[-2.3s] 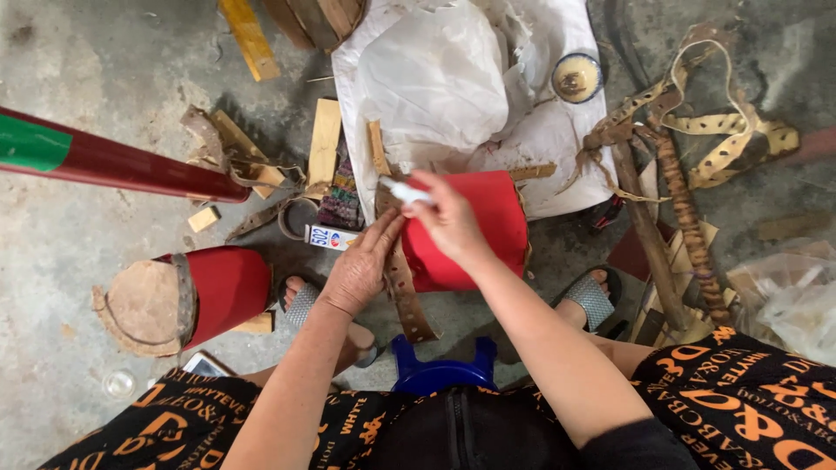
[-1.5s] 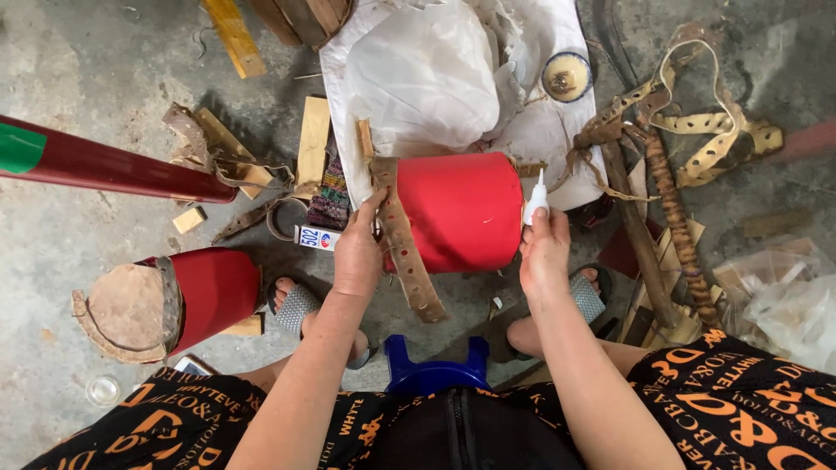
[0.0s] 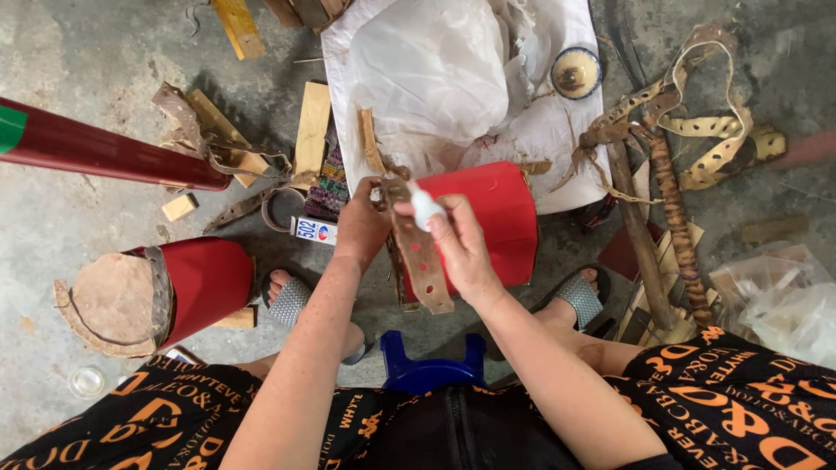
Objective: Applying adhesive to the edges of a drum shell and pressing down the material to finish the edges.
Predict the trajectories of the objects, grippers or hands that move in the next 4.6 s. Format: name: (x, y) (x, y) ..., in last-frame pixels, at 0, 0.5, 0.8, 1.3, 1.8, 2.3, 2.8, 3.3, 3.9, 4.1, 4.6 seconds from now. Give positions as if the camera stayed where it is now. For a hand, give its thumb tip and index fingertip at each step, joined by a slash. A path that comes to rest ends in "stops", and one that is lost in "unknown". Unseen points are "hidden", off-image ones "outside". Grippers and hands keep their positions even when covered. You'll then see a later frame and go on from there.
small white glue bottle: (425, 208) (444, 224) (428, 246) (415, 259) (443, 217) (430, 210) (431, 205) stops
perforated brown leather rim strip: (413, 244) (420, 247) (409, 252) (405, 261) (404, 257) (414, 262) (414, 263) (414, 261) (410, 260) (410, 260) (405, 256)
left hand: (404, 203)/(389, 186) (397, 202)/(400, 182) (384, 200)/(398, 185) (403, 207)/(394, 190) (400, 206)/(394, 191) (402, 235)/(404, 207) (433, 252)/(408, 233) (429, 260)/(398, 208) (407, 261)/(381, 197) (409, 258)/(408, 222) (419, 257)/(396, 209)
right hand: (427, 211)/(421, 201) (448, 230)/(443, 229) (435, 249)/(435, 248) (422, 262)/(418, 260) (449, 225)/(451, 219) (436, 219)/(443, 210) stops

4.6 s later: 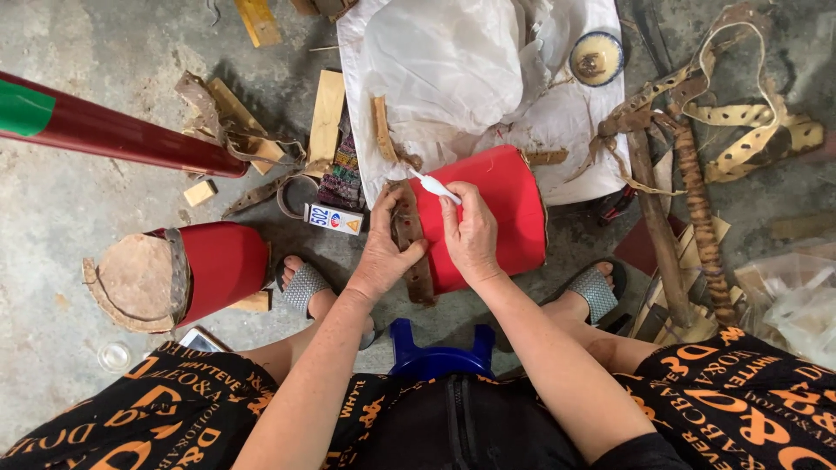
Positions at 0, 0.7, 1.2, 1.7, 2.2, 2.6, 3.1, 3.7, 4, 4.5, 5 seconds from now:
perforated brown leather rim strip: (413, 242) (424, 251) stops
left hand: (428, 243)/(405, 194) (388, 213)/(396, 200) (418, 231)/(401, 218) (415, 234)/(403, 219) (405, 235)/(407, 202) stops
right hand: (443, 199)/(448, 191) (440, 199)/(445, 189) (439, 197)/(443, 189) (443, 195)/(443, 189) (452, 184)/(448, 178) (441, 183)/(437, 180) (438, 188)/(430, 183) (431, 190)/(427, 187) (436, 190)/(434, 187) (445, 198)/(442, 196) (442, 195)/(442, 193)

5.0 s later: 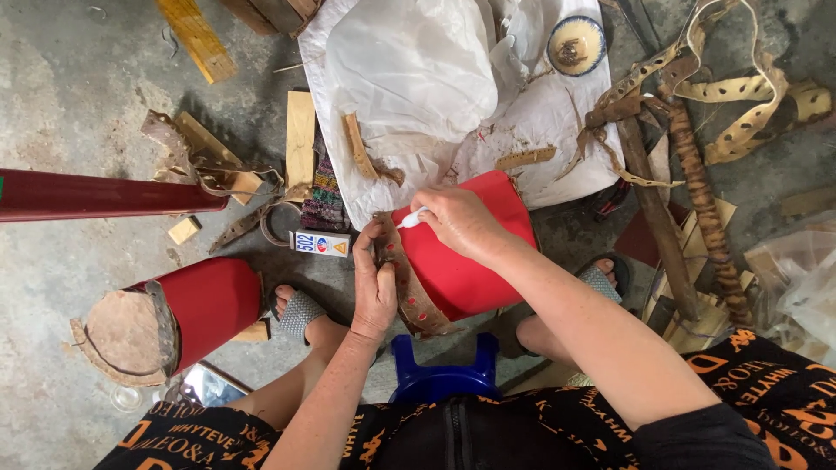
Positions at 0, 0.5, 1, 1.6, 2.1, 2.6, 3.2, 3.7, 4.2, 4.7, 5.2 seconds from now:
red drum shell: (457, 249) (458, 249) (459, 255) (465, 255) (465, 253) (461, 253) (461, 252) (461, 252) (456, 244) (446, 223) (443, 222)
small white glue bottle: (414, 218) (401, 199) (422, 205) (408, 234) (408, 231) (407, 225) (410, 222) (408, 218) (397, 198) (386, 155) (386, 150)
perforated brown leather rim strip: (404, 277) (404, 276) (405, 281) (409, 288) (407, 280) (407, 284) (406, 286) (403, 280) (395, 263) (385, 245) (380, 245)
left hand: (387, 265)/(379, 228) (384, 264)/(377, 227) (385, 261)/(376, 221) (395, 262)/(390, 235) (378, 217)/(389, 212) (402, 239)/(394, 225) (423, 291)/(396, 224) (408, 299)/(394, 225) (397, 289)/(407, 264) (382, 290)/(409, 268) (401, 314)/(403, 255)
right hand: (419, 217)/(419, 215) (406, 206)/(403, 205) (435, 204)/(431, 197) (418, 237)/(413, 215) (419, 236)/(418, 211) (417, 229)/(418, 202) (420, 227)/(425, 197) (417, 224)/(420, 194) (404, 203)/(407, 173) (396, 154)/(394, 120) (397, 150)/(394, 115)

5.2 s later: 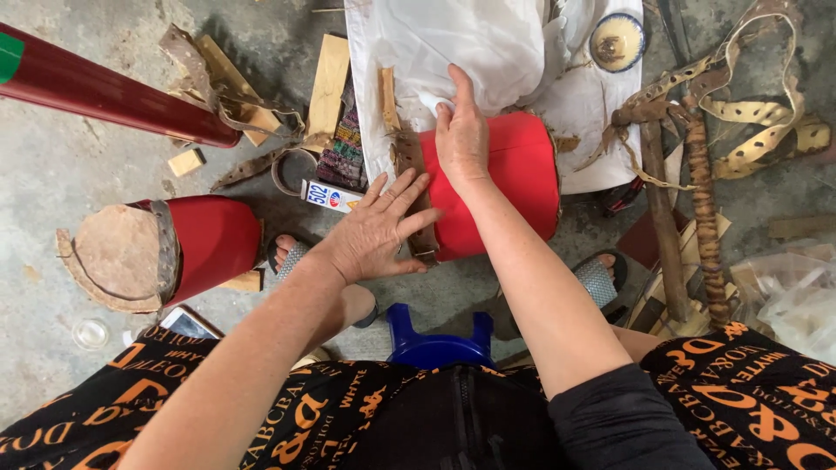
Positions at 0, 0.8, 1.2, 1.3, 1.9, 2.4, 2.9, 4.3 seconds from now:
small white glue bottle: (435, 104) (442, 103) (470, 187) (466, 208) (468, 221) (460, 225) (471, 243) (462, 239)
perforated brown leather rim strip: (417, 198) (415, 188) (414, 184) stops
left hand: (426, 272)/(441, 211) (434, 247)/(445, 201) (433, 249)/(439, 192) (434, 248)/(438, 192) (433, 258)/(437, 195) (429, 266)/(441, 196) stops
right hand: (446, 106)/(451, 69) (444, 102)/(454, 68) (483, 187)/(478, 172) (479, 209)/(471, 195) (476, 228)/(469, 214) (468, 229)/(460, 216) (480, 249)/(473, 239) (467, 246)/(466, 234)

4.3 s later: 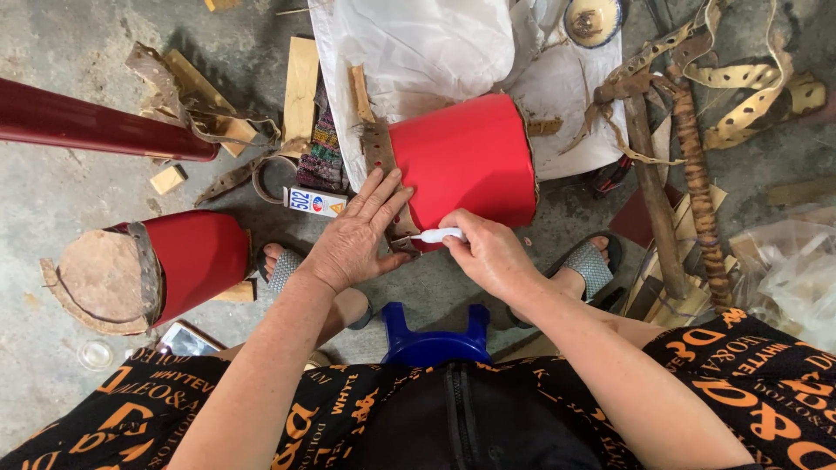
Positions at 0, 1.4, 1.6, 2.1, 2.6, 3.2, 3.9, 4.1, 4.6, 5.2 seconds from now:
small white glue bottle: (439, 235) (428, 239) (431, 239) (428, 239) (447, 227) (443, 191) (430, 172) (431, 178) (424, 177) (426, 195)
left hand: (407, 263)/(413, 189) (409, 260)/(415, 192) (411, 258)/(415, 191) (411, 255)/(415, 192) (407, 242)/(413, 190) (406, 243)/(404, 181) (405, 245)/(396, 188) stops
right hand: (444, 241)/(443, 229) (441, 246)/(437, 238) (443, 246)/(440, 239) (439, 245)/(436, 239) (456, 233)/(452, 223) (453, 197)/(449, 186) (436, 172)/(433, 169) (437, 178)/(435, 176) (433, 178)/(430, 172) (434, 197)/(430, 193)

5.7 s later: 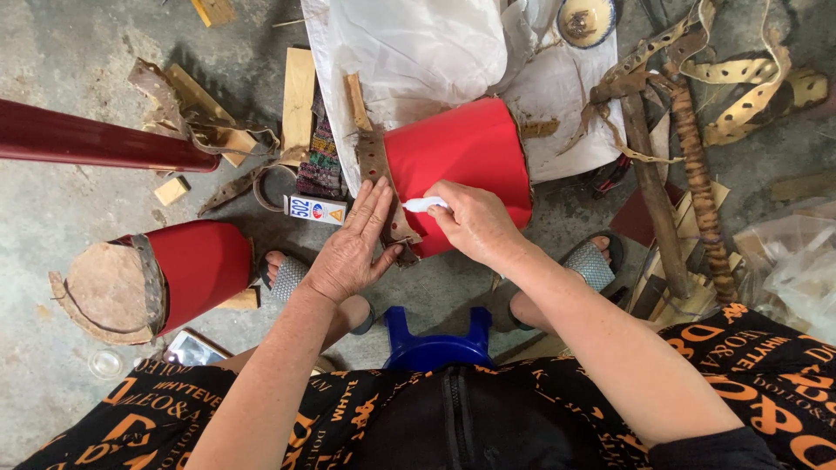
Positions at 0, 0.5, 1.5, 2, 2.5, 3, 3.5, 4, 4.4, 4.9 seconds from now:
small white glue bottle: (423, 204) (424, 220) (423, 220) (413, 202) (410, 188) (423, 226) (436, 199) (450, 169) (460, 146) (526, 121)
left hand: (401, 250)/(392, 190) (401, 248)/(392, 190) (401, 251)/(394, 195) (402, 261)/(391, 207) (400, 258)/(389, 206) (399, 254)/(390, 203) (396, 254)/(388, 203) (403, 251)/(410, 220) stops
right hand: (430, 212)/(429, 203) (433, 226)/(432, 220) (432, 224)/(433, 221) (426, 202)/(425, 203) (422, 192)/(423, 192) (432, 227)/(436, 231) (436, 239)/(442, 241) (458, 174)/(456, 165) (464, 155)/(461, 144) (533, 133)/(533, 126)

